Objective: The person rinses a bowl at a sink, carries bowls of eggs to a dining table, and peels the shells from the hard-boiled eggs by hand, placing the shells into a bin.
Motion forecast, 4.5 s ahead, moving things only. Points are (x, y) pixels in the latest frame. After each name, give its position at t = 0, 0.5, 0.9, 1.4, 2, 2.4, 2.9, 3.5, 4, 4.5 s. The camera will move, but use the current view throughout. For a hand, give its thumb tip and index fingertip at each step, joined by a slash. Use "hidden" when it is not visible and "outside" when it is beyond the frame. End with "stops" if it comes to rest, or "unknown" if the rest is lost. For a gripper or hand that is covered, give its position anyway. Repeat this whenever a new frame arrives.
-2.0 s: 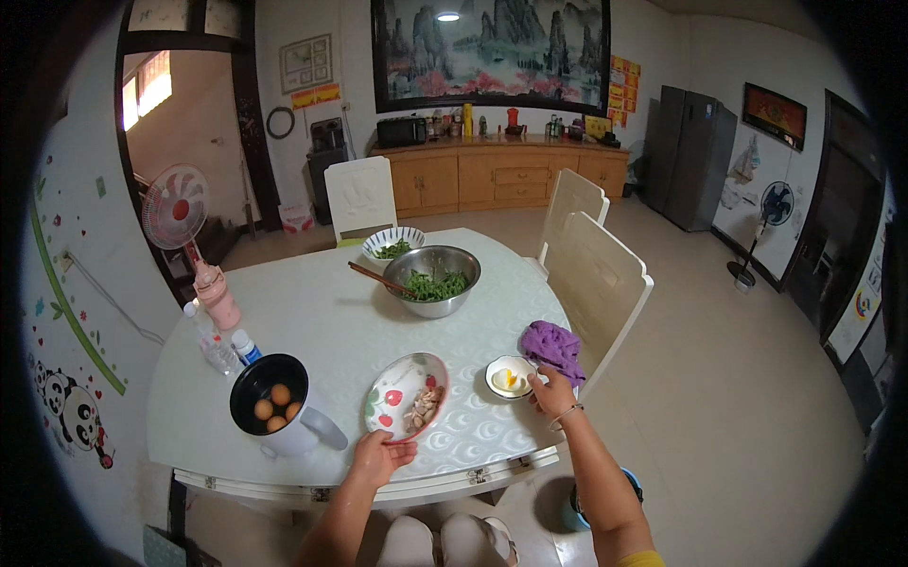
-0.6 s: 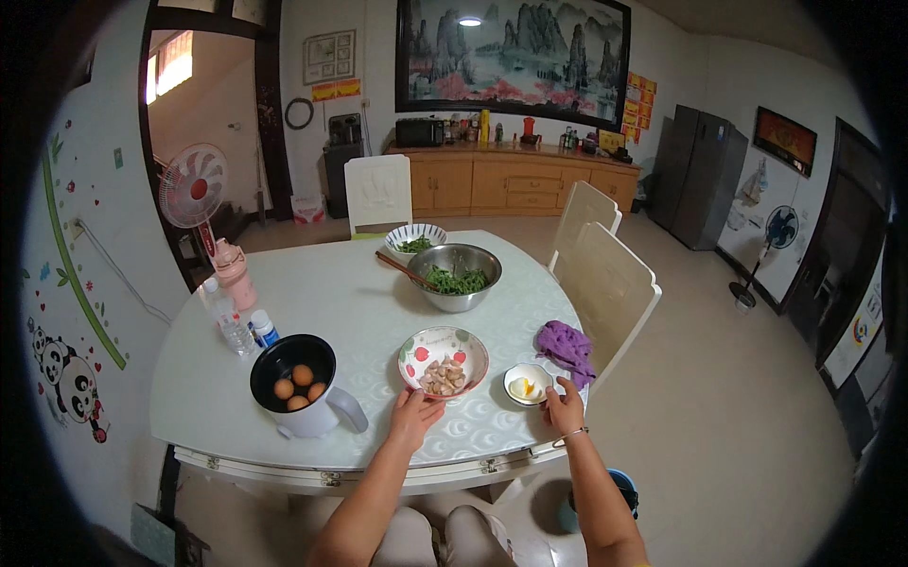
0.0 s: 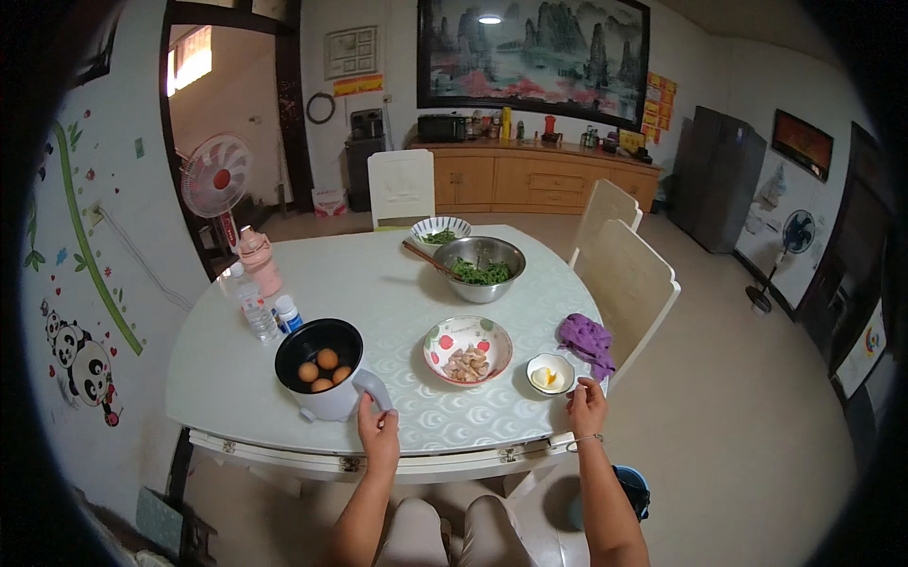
white electric pot with black interior: (325, 370) (346, 372) stops
left hand: (393, 414)/(372, 393) (434, 391)/(404, 370) (427, 409)/(413, 385) (325, 382)/(325, 372) (323, 358)/(324, 354) (320, 357)/(322, 353) (340, 364)/(332, 338) (333, 359)/(324, 339) stops
right hand: (579, 386)/(577, 381) (579, 386)/(576, 383) (578, 384)/(574, 383) (496, 379)/(491, 375) (362, 360)/(365, 356) (360, 361)/(363, 357) (348, 360)/(342, 334) (358, 353)/(350, 333) (341, 369)/(340, 337) (452, 370)/(451, 371)

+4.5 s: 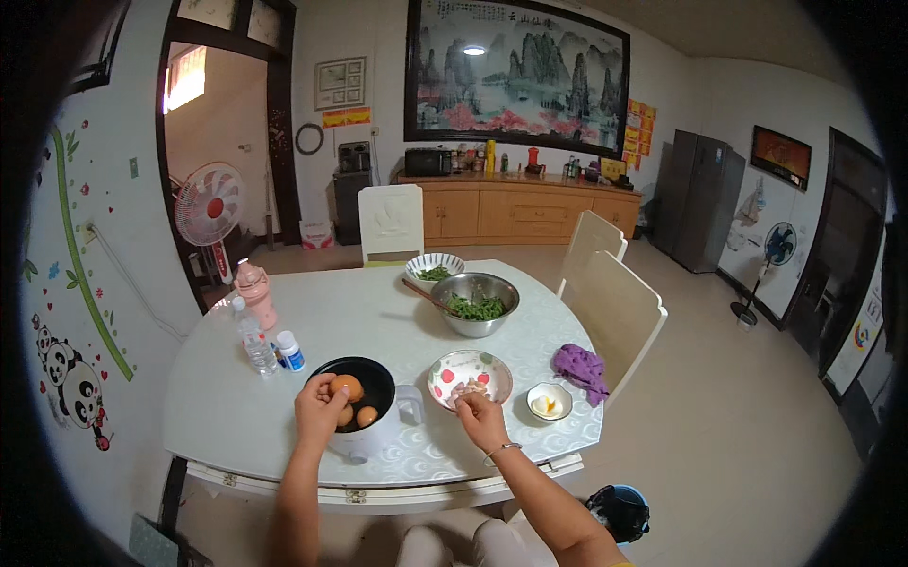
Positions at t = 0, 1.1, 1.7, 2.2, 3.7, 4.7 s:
brown boiled egg: (346, 387) (345, 386) (338, 376) (338, 386) (459, 435) (467, 431)
left hand: (345, 388)/(337, 376) (349, 399)/(336, 379) (330, 373)/(332, 358) (337, 379)/(337, 364) (463, 446)/(456, 424) (471, 448)/(464, 422)
right hand: (457, 402)/(455, 403) (449, 401)/(449, 403) (463, 436)/(462, 438) (467, 434)/(466, 438) (492, 431)/(494, 435) (495, 430)/(496, 433)

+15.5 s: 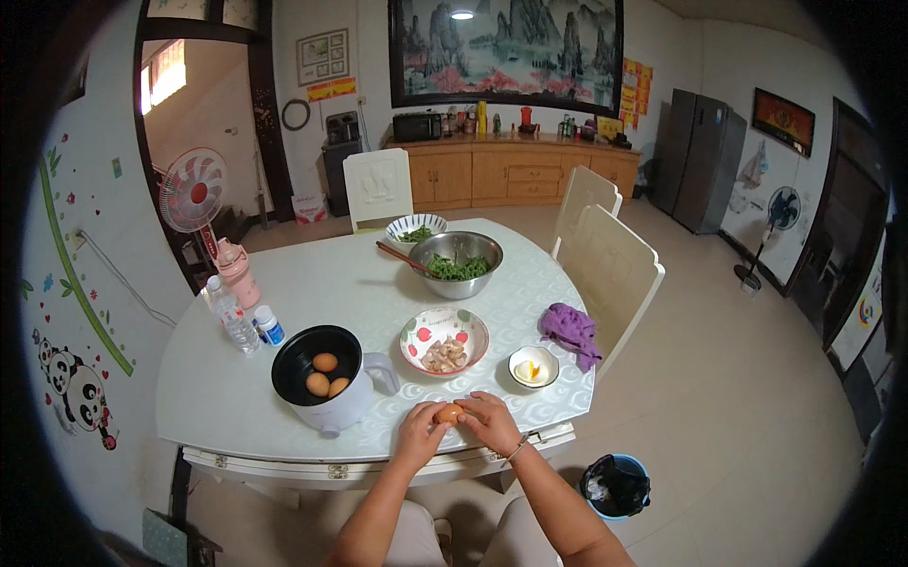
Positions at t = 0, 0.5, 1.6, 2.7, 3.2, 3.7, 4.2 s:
left hand: (449, 425)/(444, 404) (451, 425)/(442, 404) (452, 422)/(444, 400) (447, 417)/(444, 401) (440, 409)/(441, 396) (446, 416)/(443, 400) (447, 419)/(439, 398)

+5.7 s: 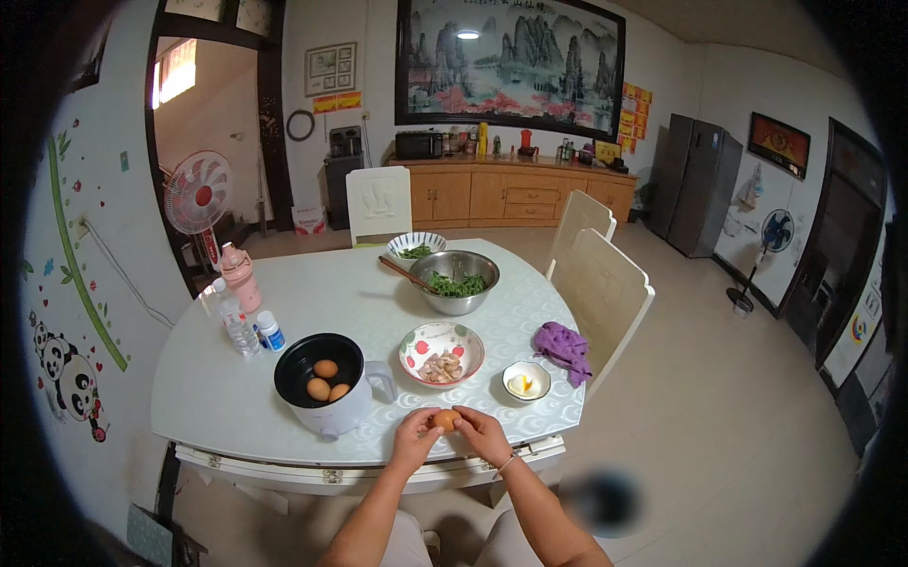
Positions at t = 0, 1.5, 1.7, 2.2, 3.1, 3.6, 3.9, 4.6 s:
brown boiled egg: (445, 420) (451, 420) (451, 420) (450, 423) (458, 424) (460, 425) (459, 426) (551, 438)
left hand: (441, 429)/(437, 412) (448, 432)/(442, 411) (451, 435)/(444, 410) (449, 434)/(443, 413) (460, 433)/(451, 410) (460, 432)/(454, 414) (456, 429)/(451, 415) (545, 439)/(546, 429)
right hand: (457, 420)/(455, 411) (458, 427)/(457, 412) (460, 424)/(459, 412) (462, 418)/(457, 412) (471, 431)/(471, 418) (478, 429)/(474, 421) (479, 428)/(474, 424) (570, 443)/(567, 437)

